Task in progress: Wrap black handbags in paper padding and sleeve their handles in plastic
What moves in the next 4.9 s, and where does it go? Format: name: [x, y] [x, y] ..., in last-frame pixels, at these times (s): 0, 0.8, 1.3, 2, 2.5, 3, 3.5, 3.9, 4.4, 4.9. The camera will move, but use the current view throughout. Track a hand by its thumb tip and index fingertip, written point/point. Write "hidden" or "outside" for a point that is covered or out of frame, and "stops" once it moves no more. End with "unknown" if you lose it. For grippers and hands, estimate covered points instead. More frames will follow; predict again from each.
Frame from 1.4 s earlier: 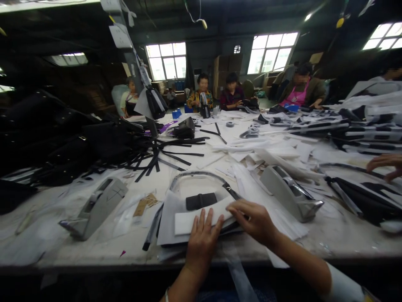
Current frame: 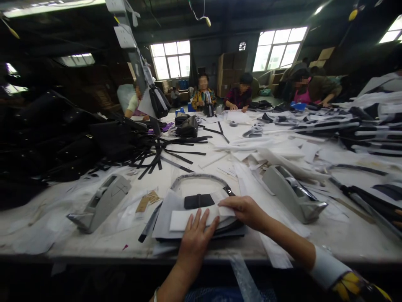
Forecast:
translucent white wrapping strip: [225, 211] [229, 227] [230, 220] [231, 226] [230, 227] [230, 229] [232, 232] [232, 234] [232, 238] [231, 225]
left hand: [207, 229]/[219, 218] [208, 238]/[226, 223] [215, 239]/[228, 228] [217, 239]/[227, 227] [214, 237]/[227, 224] [212, 240]/[227, 224] [226, 236]/[227, 223] [226, 237]/[228, 223] [223, 234]/[228, 223] [224, 236]/[228, 227]
right hand: [228, 208]/[218, 206] [235, 239]/[225, 227] [213, 207]/[208, 196] [236, 237]/[227, 219] [242, 247]/[230, 244] [248, 261]/[235, 256] [244, 254]/[233, 248] [254, 278]/[239, 268] [254, 294]/[236, 284] [239, 226]/[226, 225]

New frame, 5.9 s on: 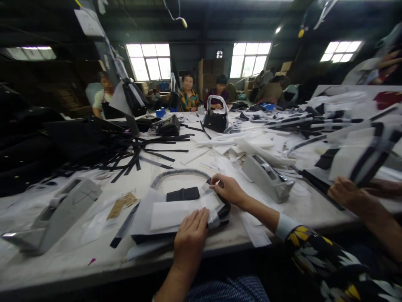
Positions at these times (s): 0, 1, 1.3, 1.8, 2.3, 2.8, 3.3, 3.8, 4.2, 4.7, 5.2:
left hand: [202, 224]/[209, 210] [202, 224]/[209, 210] [204, 223]/[209, 210] [204, 224]/[209, 211] [205, 223]/[210, 211] [206, 223]/[210, 213] [206, 221]/[210, 213] [207, 222]/[210, 213] [206, 224]/[211, 212] [188, 235]/[194, 211] [161, 233]/[170, 214]
right hand: [213, 187]/[215, 184] [298, 169]/[298, 176] [299, 192]/[299, 193] [288, 205]/[285, 204] [213, 208]/[214, 206] [207, 207]/[205, 198] [203, 200]/[203, 190] [196, 181]/[196, 181] [201, 192]/[194, 186] [215, 225]/[202, 210] [218, 230]/[211, 227]

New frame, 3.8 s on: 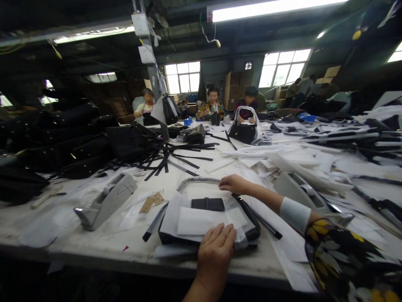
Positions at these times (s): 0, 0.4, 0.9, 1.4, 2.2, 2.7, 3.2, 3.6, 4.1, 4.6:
black handbag with white padding: [208, 221] [208, 221] [207, 222] [208, 222] [211, 218] [211, 214] [211, 215] [211, 214] [210, 211] [210, 209]
translucent white wrapping strip: [238, 226] [238, 226] [234, 225] [238, 221] [238, 204] [235, 201] [238, 203] [236, 202] [233, 198] [236, 195]
translucent white wrapping strip: hidden hidden hidden hidden [293, 266] [293, 266] [282, 255] [287, 256] [238, 278] [232, 275]
left hand: [233, 240]/[237, 231] [231, 242]/[237, 230] [212, 249]/[219, 224] [184, 239]/[195, 222] [192, 246]/[198, 225] [191, 242]/[194, 224] [190, 242]/[195, 223] [190, 241]/[193, 221] [190, 240]/[191, 220] [191, 239]/[195, 218]
right hand: [221, 192]/[220, 192] [226, 205]/[219, 197] [241, 246]/[228, 225] [247, 253]/[238, 247] [214, 242]/[210, 237] [248, 241]/[238, 231] [297, 224]/[297, 228] [283, 237]/[277, 238] [234, 264]/[234, 228] [213, 249]/[205, 240]

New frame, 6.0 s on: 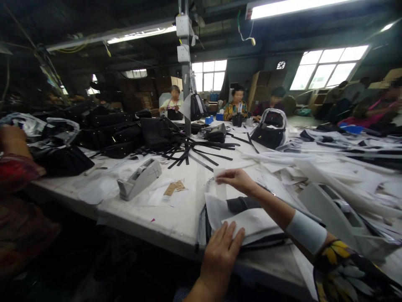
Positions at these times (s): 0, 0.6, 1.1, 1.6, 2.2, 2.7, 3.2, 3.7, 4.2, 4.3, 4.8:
translucent white wrapping strip: [220, 185] [232, 218] [238, 232] [236, 235] [237, 231] [240, 244] [239, 245] [236, 236] [232, 230] [233, 233] [239, 251]
left hand: [235, 242]/[244, 230] [240, 244]/[243, 232] [235, 245]/[237, 231] [231, 246]/[243, 233] [236, 253]/[242, 230] [235, 244]/[244, 234] stops
right hand: [216, 181]/[216, 179] [240, 228]/[229, 225] [255, 264]/[241, 256] [277, 286]/[267, 264] [248, 244]/[241, 237] [272, 279]/[254, 264] [256, 297]/[242, 288] [223, 210]/[222, 207] [266, 252]/[253, 236] [273, 283]/[257, 271] [260, 301]/[243, 290]

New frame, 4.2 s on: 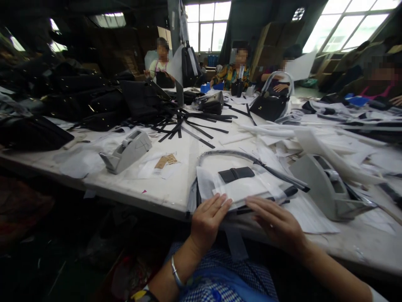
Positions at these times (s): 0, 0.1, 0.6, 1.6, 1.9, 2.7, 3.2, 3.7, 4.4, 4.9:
translucent white wrapping strip: [223, 200] [224, 202] [228, 216] [227, 198] stops
right hand: [253, 217]/[243, 205] [256, 240]/[243, 232] [243, 254]/[229, 248] [226, 193]/[222, 195] [223, 190]/[223, 188] [236, 181]/[236, 175] [348, 175]/[350, 190] [395, 184]/[389, 191] [376, 228]/[376, 230] [342, 232]/[324, 227]

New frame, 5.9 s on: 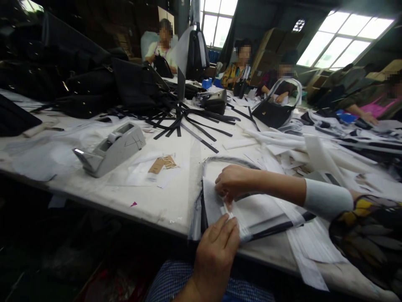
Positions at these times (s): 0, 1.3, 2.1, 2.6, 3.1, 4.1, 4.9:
black handbag with white padding: [251, 208] [251, 208] [251, 208] [256, 207] [256, 182] [245, 187] [245, 187]
translucent white wrapping strip: hidden hidden hidden [282, 203] [281, 170] [268, 173] [268, 173]
translucent white wrapping strip: [235, 219] [235, 219] [235, 219] [236, 216] [233, 196] [228, 202] hidden
small brown paper tag: [163, 164] [163, 164] [163, 164] [163, 164] [163, 164] [168, 163] [189, 110]
left hand: [232, 237]/[240, 225] [245, 240]/[246, 237] unknown
right hand: [223, 204]/[225, 195] [228, 204]/[215, 183] unknown

